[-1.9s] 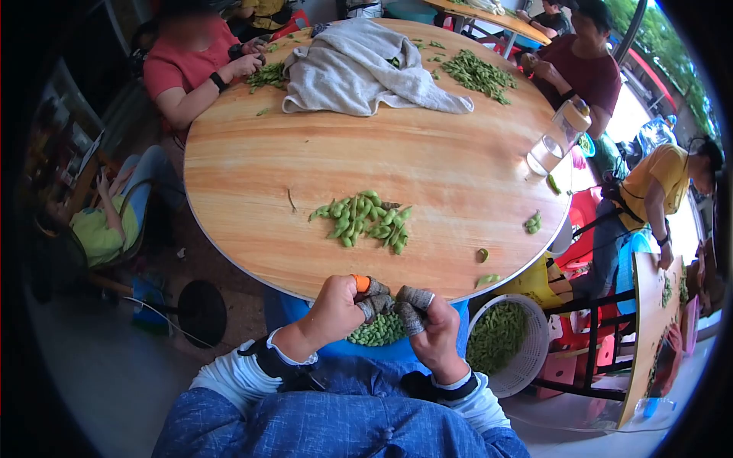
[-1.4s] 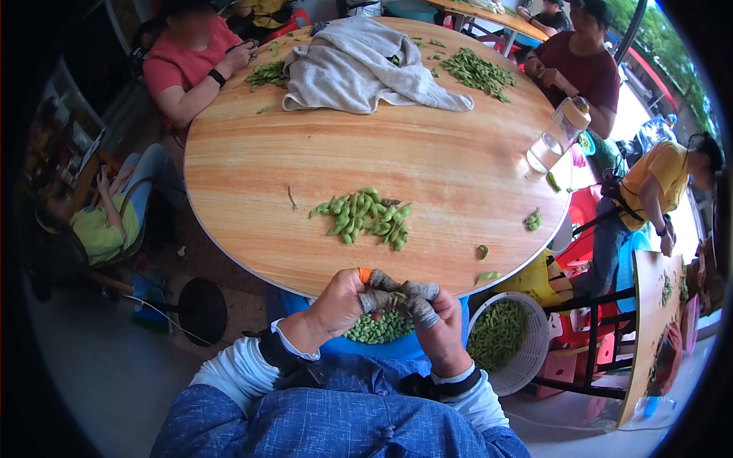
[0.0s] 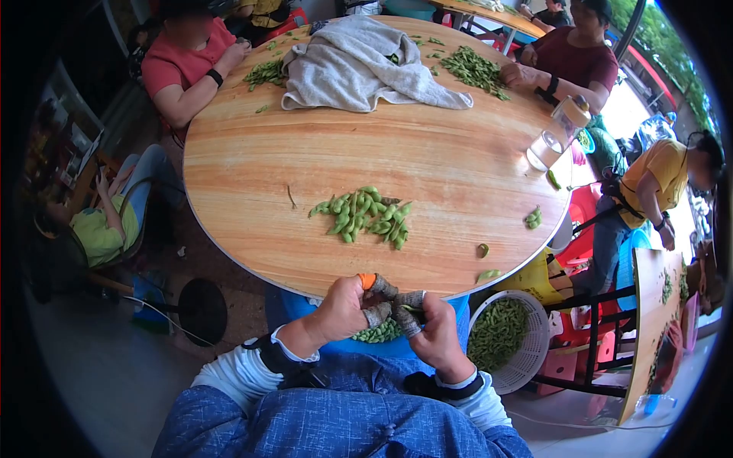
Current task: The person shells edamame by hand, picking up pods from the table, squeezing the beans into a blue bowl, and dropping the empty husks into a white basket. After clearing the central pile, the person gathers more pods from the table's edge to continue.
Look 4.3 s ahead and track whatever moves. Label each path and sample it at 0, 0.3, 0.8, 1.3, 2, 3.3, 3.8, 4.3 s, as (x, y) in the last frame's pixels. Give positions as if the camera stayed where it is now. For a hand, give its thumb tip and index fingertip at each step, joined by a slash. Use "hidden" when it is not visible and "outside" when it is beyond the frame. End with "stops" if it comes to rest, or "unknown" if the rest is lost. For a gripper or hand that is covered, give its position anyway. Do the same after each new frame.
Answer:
green edamame pod: (405, 307) (406, 309) (530, 296) hidden hidden hidden hidden hidden
green edamame pod: hidden hidden hidden hidden hidden (389, 258) (406, 278) (408, 288)
left hand: (392, 309)/(396, 294) (391, 309)/(396, 300) (373, 309)/(381, 295) (338, 200)/(333, 196) (327, 192)/(328, 188) (389, 268)/(395, 263) (394, 285)/(395, 271) (398, 302)/(399, 298)
right hand: (399, 313)/(402, 308) (399, 316)/(399, 311) (529, 303)/(540, 287) (518, 321)/(521, 316) (461, 299)/(465, 292) (406, 263)/(401, 252) (422, 279)/(414, 270) (423, 289)/(414, 281)

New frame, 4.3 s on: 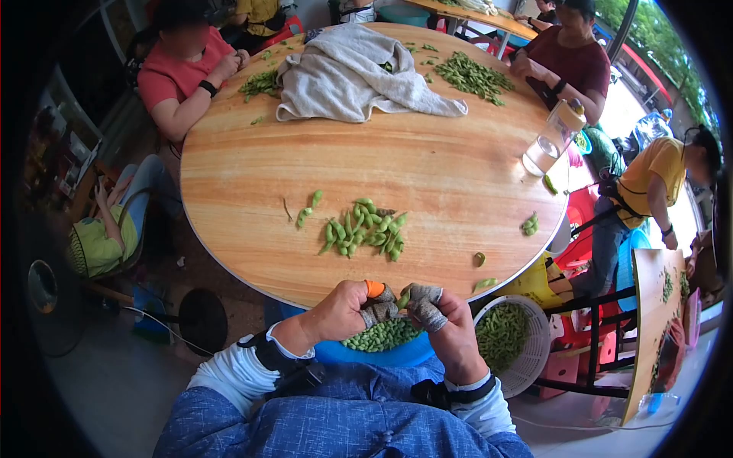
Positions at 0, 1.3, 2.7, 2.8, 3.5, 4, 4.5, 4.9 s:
green edamame pod: (316, 198) hidden (407, 304) (406, 303) (410, 312) (413, 315) (416, 316) (408, 311)
left hand: (393, 314)/(395, 310) (321, 196)/(309, 194) (395, 297)/(402, 318) (396, 312)/(400, 317) (398, 330)/(395, 312) (392, 332)/(402, 312) (388, 331)/(399, 314) (391, 326)/(395, 309)
right hand: (418, 301)/(409, 292) (534, 317)/(533, 312) (419, 312)/(432, 281) (430, 307)/(424, 295) (430, 318)/(420, 307) (425, 326)/(419, 317) (421, 317)/(417, 320) (410, 322)/(406, 311)

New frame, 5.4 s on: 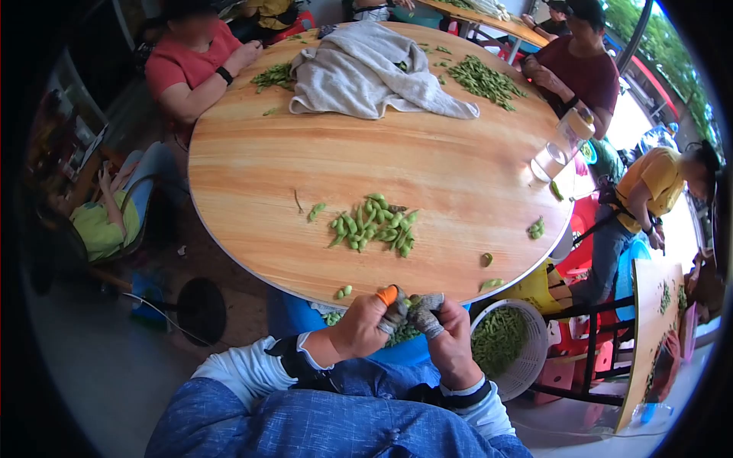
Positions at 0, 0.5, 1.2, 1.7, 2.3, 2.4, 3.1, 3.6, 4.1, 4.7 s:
green edamame pod: (407, 302) (404, 303) (391, 310) (390, 311) hidden hidden hidden hidden hidden hidden
green edamame pod: hidden hidden hidden hidden hidden hidden (393, 272) (401, 304) (400, 306) (387, 318)
left hand: (403, 309)/(407, 301) (395, 312)/(398, 302) (390, 306)/(396, 307) (388, 317)/(396, 303) (347, 225)/(337, 223) (350, 225)/(341, 221) (388, 274)/(389, 276) (397, 305)/(394, 309) (391, 318)/(395, 297) (383, 325)/(387, 314)
right hand: (415, 315)/(412, 304) (403, 319)/(403, 311) (396, 323)/(399, 317) (402, 323)/(400, 316) (504, 325)/(508, 315) (491, 321)/(496, 309) (417, 290)/(408, 278) (417, 306)/(406, 300) (404, 311)/(399, 302) (397, 329)/(396, 321)

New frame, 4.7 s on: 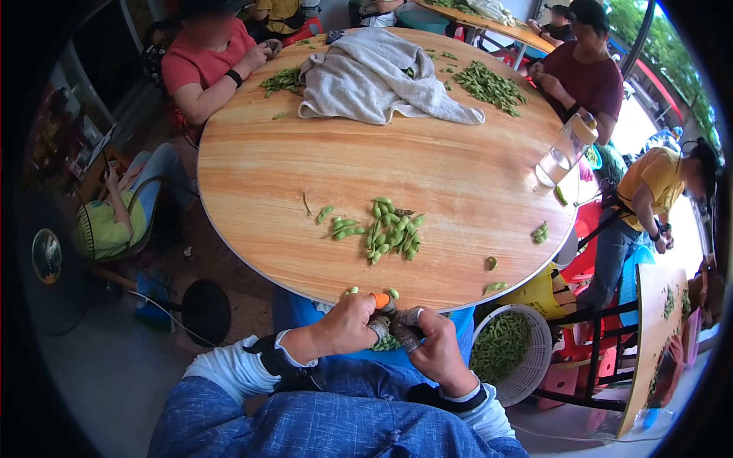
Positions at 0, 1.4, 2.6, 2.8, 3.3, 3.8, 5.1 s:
green edamame pod: hidden (349, 231) (413, 284) (413, 285) (412, 290) (406, 291) (409, 286)
left hand: (388, 326)/(393, 315) (345, 229)/(339, 208) (383, 299)/(389, 289) (384, 301)/(394, 285) (387, 304)/(393, 292) (403, 306)/(401, 296) (408, 299)/(409, 296)
right hand: (401, 330)/(401, 322) (405, 298)/(405, 274) (426, 293)/(418, 291) (425, 292)/(417, 291) (421, 292)/(416, 289) (415, 296)/(409, 286) (411, 300)/(411, 287)

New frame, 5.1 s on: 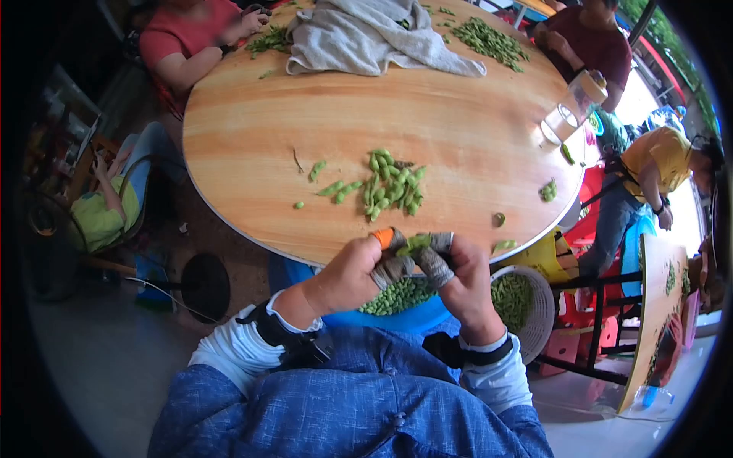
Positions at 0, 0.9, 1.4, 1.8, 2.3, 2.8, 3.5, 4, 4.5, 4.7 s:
green edamame pod: (347, 190) (347, 190) (350, 186) (351, 178) (404, 255) (407, 266) (411, 266) (417, 262) (407, 259) (395, 261)
left hand: (413, 259)/(414, 256) (343, 232)/(337, 223) (338, 195)/(334, 181) (344, 182)/(341, 176) (398, 258)/(404, 255) (402, 265)/(407, 264) (392, 278)/(392, 261) (402, 271)/(406, 271) (389, 255)/(394, 255) (387, 236)/(401, 253)
right hand: (417, 260)/(416, 245) (475, 274)/(478, 260) (374, 291)/(363, 278) (432, 283)/(428, 264) (420, 267)/(412, 253) (422, 272)/(413, 261) (426, 269)/(418, 265) (433, 266)/(419, 252) (413, 268)/(408, 254) (409, 273)/(405, 257)

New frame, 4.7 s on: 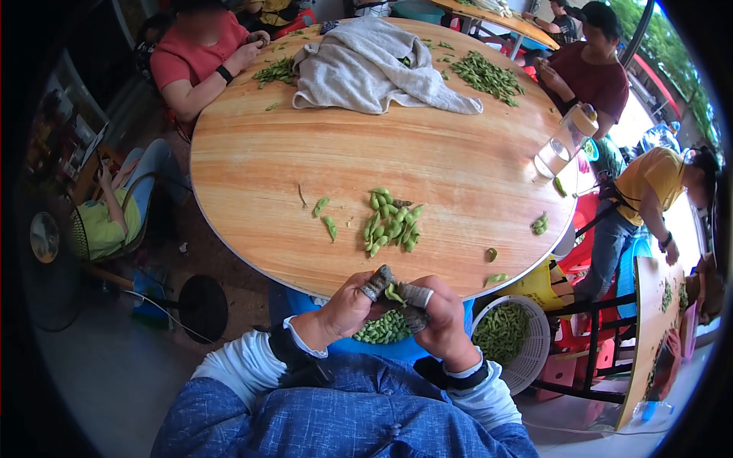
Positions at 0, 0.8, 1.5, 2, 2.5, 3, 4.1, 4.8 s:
green edamame pod: hidden (410, 282) (408, 287) (409, 284) (400, 296) (393, 298) (402, 290) hidden
left hand: (385, 272)/(398, 288) (397, 295)/(397, 290) (398, 289)/(401, 301) (397, 292)/(400, 288) (392, 300)/(395, 296) (388, 297)/(390, 302) (396, 304)/(401, 295) (373, 249)/(365, 237)
right hand: (406, 306)/(402, 291) (413, 294)/(406, 289) (411, 296)/(406, 293) (407, 293)/(405, 291) (410, 318)/(410, 310) (401, 317)/(405, 312) (411, 297)/(406, 296) (518, 307)/(519, 300)

